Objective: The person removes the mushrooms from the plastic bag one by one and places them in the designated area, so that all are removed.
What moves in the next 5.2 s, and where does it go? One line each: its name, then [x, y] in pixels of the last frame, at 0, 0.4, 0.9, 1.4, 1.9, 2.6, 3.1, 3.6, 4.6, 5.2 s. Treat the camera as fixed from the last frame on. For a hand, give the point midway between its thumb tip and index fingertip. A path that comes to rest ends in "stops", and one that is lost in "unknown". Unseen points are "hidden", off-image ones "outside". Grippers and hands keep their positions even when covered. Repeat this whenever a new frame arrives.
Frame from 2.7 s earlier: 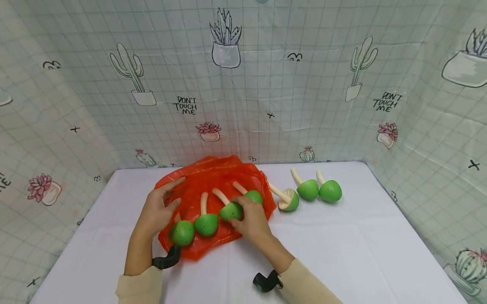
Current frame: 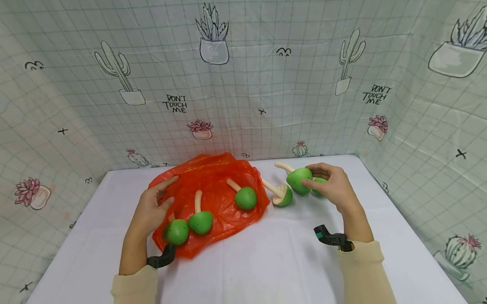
green-capped toy mushroom: [298, 177] [301, 185] [300, 191] [299, 195] [299, 200] [300, 203] stops
right hand: [305, 174] [305, 181] [305, 187] [305, 192] [308, 198] [308, 196] [300, 181] [270, 179] [211, 205] [202, 215]

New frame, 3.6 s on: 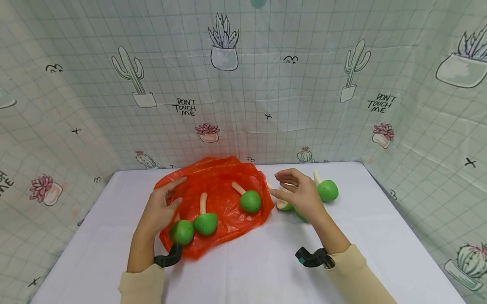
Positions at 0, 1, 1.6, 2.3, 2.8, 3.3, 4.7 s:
green-capped toy mushroom: [205, 220] [205, 220] [204, 220] [204, 219] [206, 219] [206, 218] [277, 180]
right hand: [275, 183] [216, 207] [208, 216] [205, 222] [207, 221] [209, 220] [281, 185]

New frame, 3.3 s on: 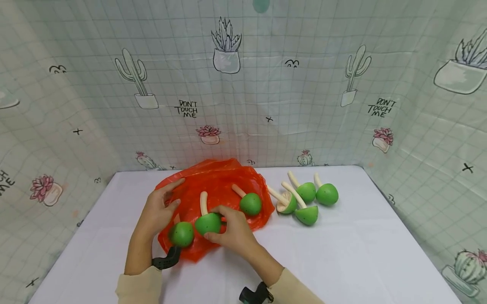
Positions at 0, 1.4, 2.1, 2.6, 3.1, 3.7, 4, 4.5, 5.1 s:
green-capped toy mushroom: [207, 220] [279, 183] [328, 181] [345, 185] [353, 190] [356, 194] [353, 195] stops
right hand: [210, 222] [282, 188] [330, 182] [346, 186] [356, 191] [358, 194] [355, 195] [353, 195] [352, 188]

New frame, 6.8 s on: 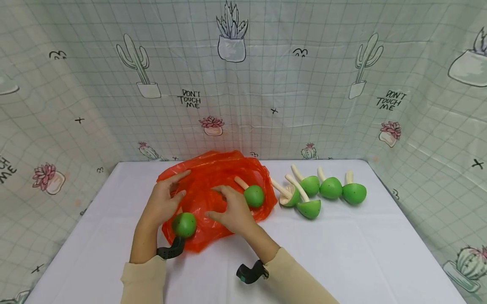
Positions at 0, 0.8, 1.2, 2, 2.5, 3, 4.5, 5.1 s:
green-capped toy mushroom: [184, 223] [184, 223] [184, 222] [201, 215] [229, 201] [251, 190] [335, 188] [336, 200]
right hand: [211, 200] [187, 221] [187, 223] [206, 214] [234, 199] [257, 190] [340, 189] [342, 201]

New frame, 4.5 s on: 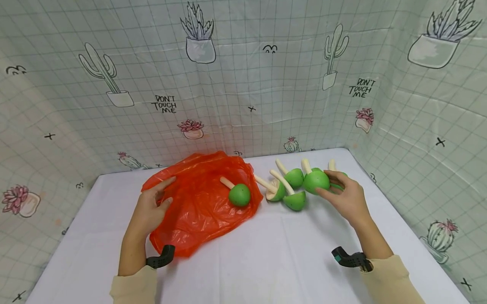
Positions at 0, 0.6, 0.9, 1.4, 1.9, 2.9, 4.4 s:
green-capped toy mushroom: [315, 179] [318, 190] [317, 194] [318, 197] [317, 198] [313, 199] [313, 199]
right hand: [320, 179] [323, 190] [324, 195] [323, 198] [324, 198] [305, 177] [231, 183]

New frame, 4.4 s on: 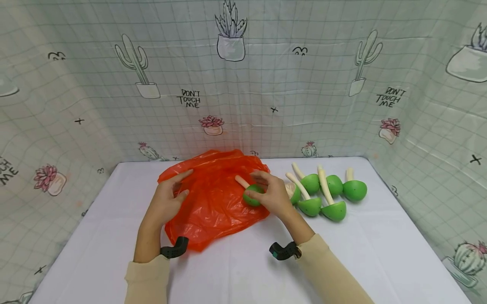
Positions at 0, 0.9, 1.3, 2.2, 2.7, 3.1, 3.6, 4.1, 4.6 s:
green-capped toy mushroom: [251, 194] [246, 196] [246, 196] [244, 196] [248, 193] [264, 189] [302, 180] [349, 182] [362, 195]
right hand: [249, 182] [244, 188] [246, 191] [244, 195] [250, 193] [267, 191] [306, 181] [350, 182] [364, 194]

